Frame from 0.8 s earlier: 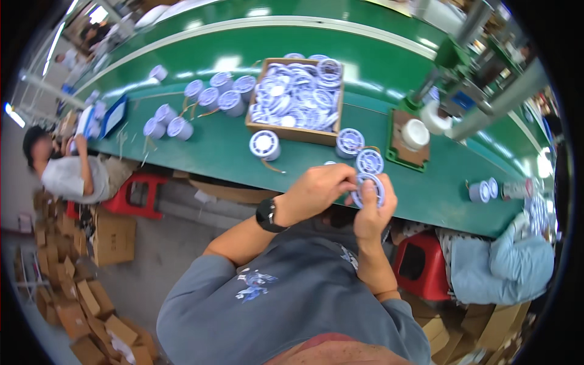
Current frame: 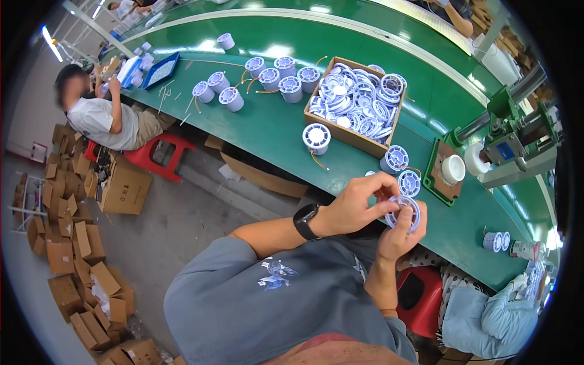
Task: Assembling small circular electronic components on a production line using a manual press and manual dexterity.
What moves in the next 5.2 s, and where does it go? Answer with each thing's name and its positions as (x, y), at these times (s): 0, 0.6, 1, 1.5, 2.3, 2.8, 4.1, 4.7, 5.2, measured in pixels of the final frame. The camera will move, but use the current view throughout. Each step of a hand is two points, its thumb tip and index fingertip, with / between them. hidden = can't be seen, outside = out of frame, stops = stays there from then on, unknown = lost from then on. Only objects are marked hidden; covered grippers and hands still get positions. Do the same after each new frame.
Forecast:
pale lavender slotted plastic ring: (402, 214) (386, 211) (384, 210) (376, 205) (372, 199) (383, 199) (376, 204) (369, 190) (380, 185)
left hand: (393, 204)/(393, 195) (368, 209)/(380, 198) (366, 207)/(378, 197) (363, 196)/(371, 190) (363, 186)/(371, 185) (365, 194)/(378, 188) (361, 191)/(373, 190) (362, 183)/(369, 183) (375, 173)/(374, 175)
right hand: (407, 205)/(399, 202) (399, 213)/(380, 203) (396, 215)/(379, 203) (379, 203)/(372, 198) (374, 197)/(377, 195) (386, 193)/(384, 193) (382, 196)/(381, 195) (379, 192)/(377, 189) (390, 191)/(389, 196)

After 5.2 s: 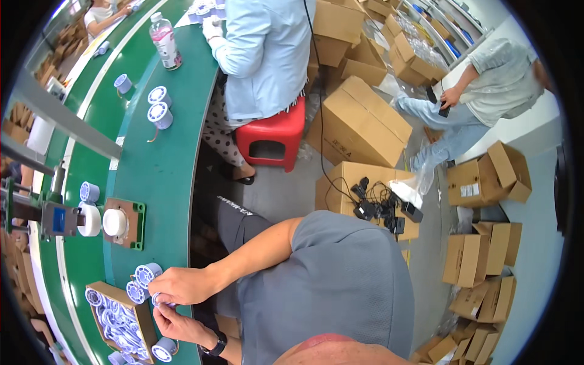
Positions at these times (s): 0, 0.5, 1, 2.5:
pale lavender slotted plastic ring: (162, 300) (179, 291) (165, 303) (186, 303)
left hand: (158, 303)/(162, 297) (172, 306)/(181, 298) (168, 309)/(175, 304) (181, 313)/(190, 301)
right hand: (159, 302)/(163, 298) (167, 289)/(173, 292) (179, 311)/(180, 305) (177, 305)/(178, 303)

